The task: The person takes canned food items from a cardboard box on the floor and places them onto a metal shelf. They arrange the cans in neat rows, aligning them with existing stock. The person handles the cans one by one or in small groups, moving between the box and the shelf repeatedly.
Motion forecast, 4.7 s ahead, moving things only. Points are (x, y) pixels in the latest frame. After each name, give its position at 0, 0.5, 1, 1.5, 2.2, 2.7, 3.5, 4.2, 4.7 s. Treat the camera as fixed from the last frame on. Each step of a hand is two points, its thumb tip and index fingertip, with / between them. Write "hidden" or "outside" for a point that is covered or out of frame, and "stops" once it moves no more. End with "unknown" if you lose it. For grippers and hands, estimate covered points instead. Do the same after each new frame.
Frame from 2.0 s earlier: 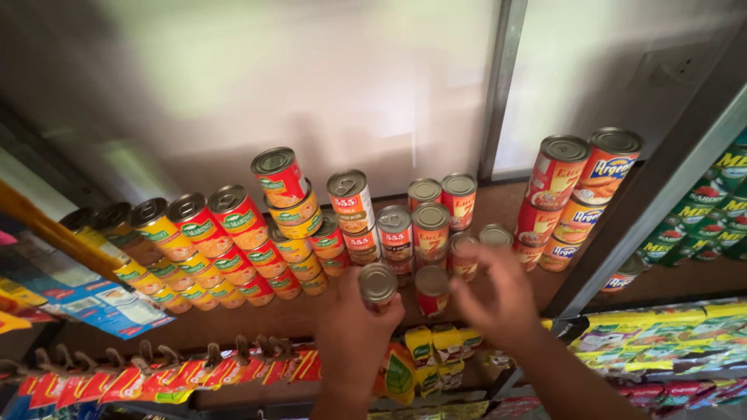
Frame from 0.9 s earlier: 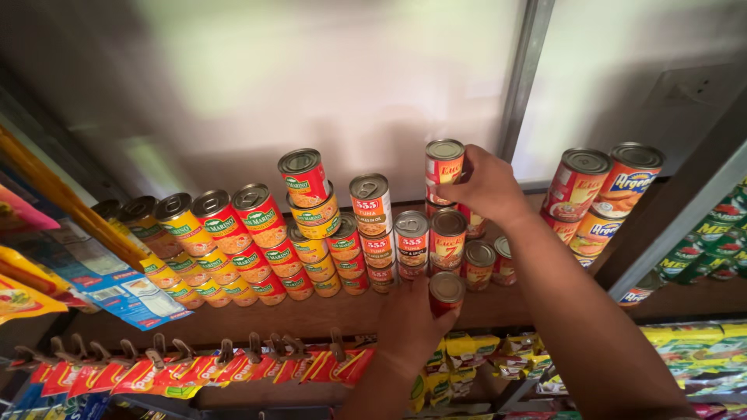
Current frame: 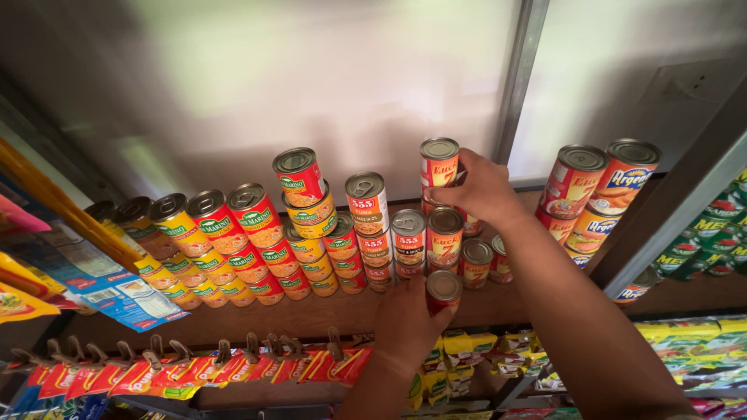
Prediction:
red Lucky 7 can: (442, 292) (444, 292) (446, 289) (446, 292) (460, 187) (464, 193) stops
red Lucky 7 can: (439, 168) (498, 181) (486, 229) (484, 223) (520, 235) stops
red Lucky 7 can: (500, 259) (500, 259) (500, 259) (500, 259) (525, 249) (531, 259) (528, 259) (540, 273) (538, 277)
left hand: (454, 310)/(426, 288) (457, 313)/(424, 281) (457, 308)/(425, 272) (460, 304)/(432, 281) (470, 201)/(434, 185) (473, 203)/(435, 190) (472, 202)/(430, 165) (473, 204)/(439, 161) (472, 204)/(430, 156)
right hand: (430, 195)/(445, 167) (465, 207)/(493, 180) (466, 252)/(494, 228) (471, 252)/(496, 215) (511, 273)/(521, 255) (505, 267)/(523, 260) (506, 264)/(518, 258) (504, 277)/(515, 268) (500, 280)/(522, 257)

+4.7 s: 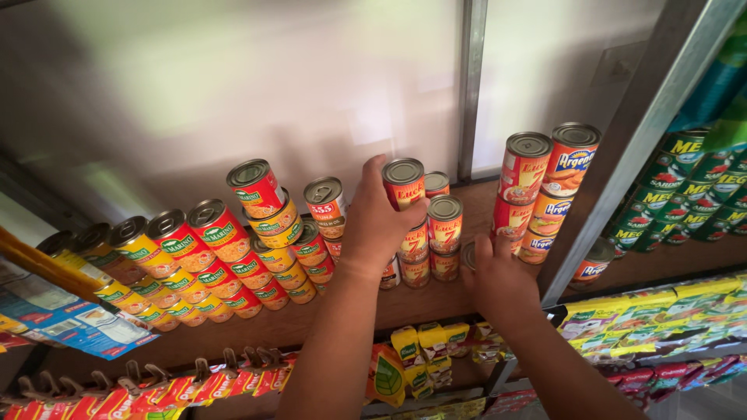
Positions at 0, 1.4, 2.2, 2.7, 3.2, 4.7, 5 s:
red Lucky 7 can: (405, 189) (341, 190) stops
red Lucky 7 can: (472, 259) (414, 225) stops
red Lucky 7 can: (523, 167) (523, 167) (523, 167) (470, 175) (415, 170) (403, 187) (403, 187)
red Lucky 7 can: (511, 216) (511, 216) (511, 216) (511, 216) (511, 216) (511, 216) (442, 209)
left hand: (425, 200)/(383, 158) (455, 339)/(443, 327) (467, 270)/(454, 245) (459, 220)/(434, 187) (372, 253)/(355, 230) (363, 265)/(347, 242) (366, 265)/(351, 244)
right hand: (464, 272)/(483, 248) (484, 265)/(476, 246) (590, 184)/(590, 167) (480, 201)/(447, 150) (421, 178)/(415, 154) (461, 211)/(451, 182) (460, 221)/(448, 191)

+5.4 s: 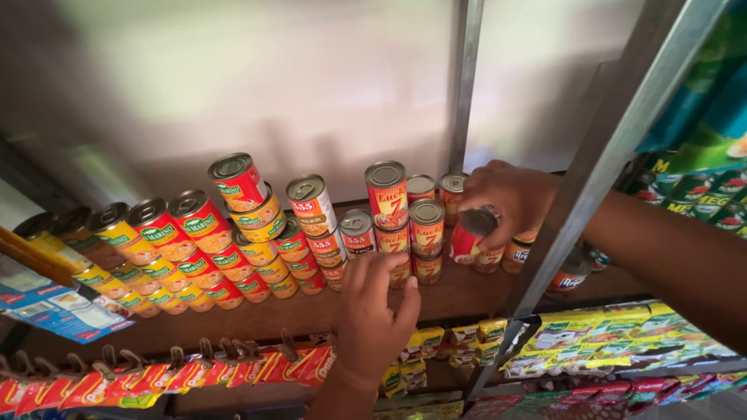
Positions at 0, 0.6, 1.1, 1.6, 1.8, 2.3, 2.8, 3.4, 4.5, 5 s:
red Lucky 7 can: (470, 236) (461, 257) (467, 262) stops
red Lucky 7 can: (487, 259) (487, 259) (487, 259) (487, 259) (487, 259) (487, 244) (479, 222) (465, 222) (505, 199) (505, 199)
orange Argentina can: (541, 212) (541, 212) (541, 212) (525, 213) (527, 216) hidden hidden hidden hidden hidden
left hand: (411, 280)/(400, 260) (410, 279)/(400, 262) (408, 282)/(399, 263) (407, 283)/(398, 265) (408, 283)/(400, 265) (404, 282)/(395, 264) (406, 281)/(397, 261) (407, 201)/(351, 152) (415, 208)/(355, 153) (422, 247)/(365, 194)
right hand: (491, 249)/(462, 212) (469, 279)/(460, 230) (468, 250)/(452, 221) (458, 209)/(438, 182) (456, 210)/(437, 183) (502, 256)/(472, 221) (486, 234)/(464, 195) (468, 238)/(470, 190) (449, 207)/(449, 207) (422, 209)/(410, 195)

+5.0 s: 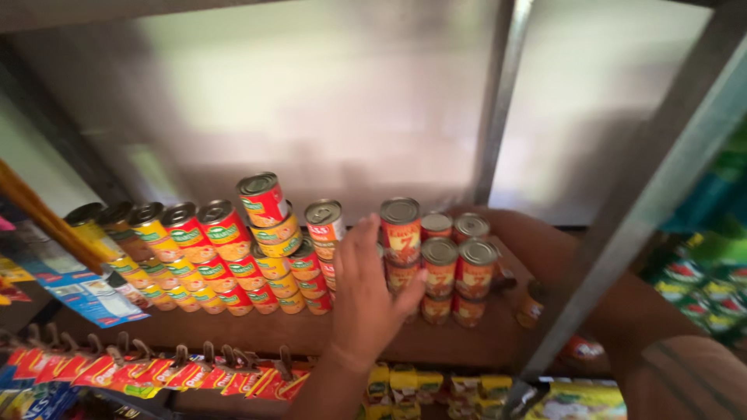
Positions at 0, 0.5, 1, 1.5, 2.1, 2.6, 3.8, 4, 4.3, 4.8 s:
red Argentina can: (502, 278) (502, 278) (502, 278) (502, 278) (502, 278) (502, 278) (502, 278) (502, 278) (577, 177) (564, 186)
left hand: (422, 271)/(370, 216) (419, 277)/(390, 233) (511, 300)/(505, 257) (547, 326)/(536, 285) (521, 323)/(507, 286) (422, 288)/(401, 260) (449, 270)/(429, 245) (440, 268)/(422, 242) (431, 266)/(417, 239) (446, 292)/(436, 264)
right hand: (444, 236)/(434, 221) (483, 201)/(468, 189) (595, 220)/(581, 196) (664, 274)/(664, 260) (623, 264)/(620, 249) (472, 162)/(465, 159) (479, 192)/(466, 192) (480, 202)/(468, 202) (490, 216)/(480, 214) (546, 237)/(532, 228)

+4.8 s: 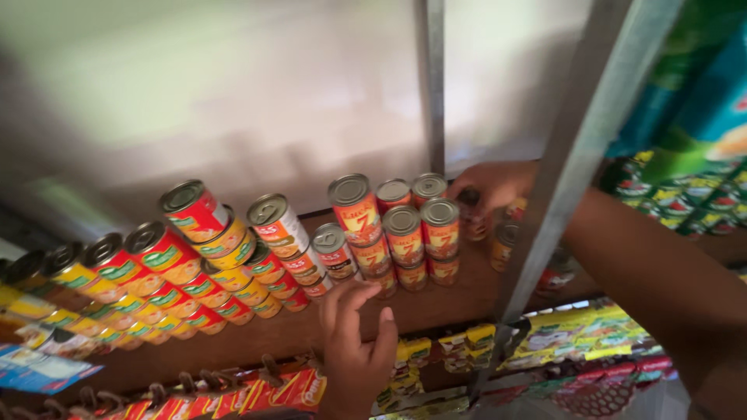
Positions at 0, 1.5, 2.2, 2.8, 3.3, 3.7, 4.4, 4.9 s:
red Argentina can: (473, 215) hidden (495, 239) stops
red Argentina can: (556, 275) (556, 275) (568, 249) (498, 199) (492, 198) (497, 199) (505, 202) (504, 204)
left hand: (386, 310)/(373, 286) (486, 306)/(474, 282) (506, 300)/(490, 297) stops
right hand: (479, 223)/(467, 214) (479, 240)/(442, 213) (562, 266)/(553, 218) (489, 210)/(490, 173) (491, 222)/(486, 178) (492, 223)/(490, 178) (492, 232)/(485, 199) (492, 241)/(480, 204)

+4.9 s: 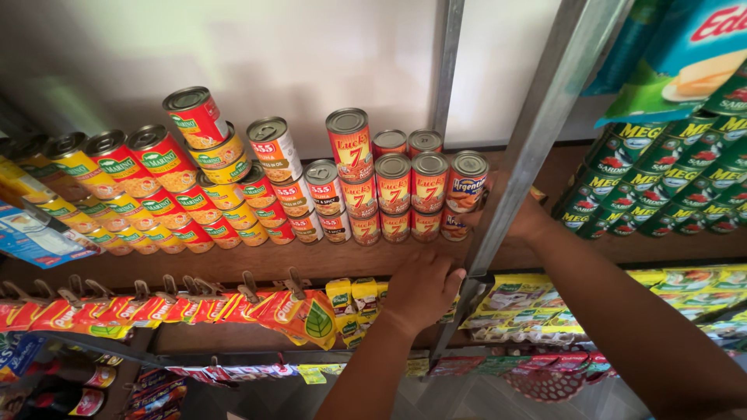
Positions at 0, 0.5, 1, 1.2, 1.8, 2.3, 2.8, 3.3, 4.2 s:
orange Argentina can: (536, 196) hidden hidden hidden (541, 150) (631, 204) (624, 226) (539, 158) (520, 156)
orange Argentina can: hidden hidden (608, 220) (665, 208) stops
red Argentina can: (466, 181) (474, 167) stops
left hand: (461, 273)/(450, 267) (462, 272)/(452, 267) (467, 267)/(459, 247) (474, 272)/(469, 247) (490, 280)/(487, 257) (588, 234)/(558, 190) (574, 267)/(583, 246) (482, 263)/(461, 230) (483, 264)/(466, 231)
right hand: (458, 219)/(454, 184) (498, 213)/(486, 176) (497, 207)/(492, 159) (492, 165)/(494, 138) (507, 163)/(529, 135) (629, 191)/(577, 156) (589, 205)/(567, 167) (501, 172)/(505, 125) (489, 193)/(494, 156)

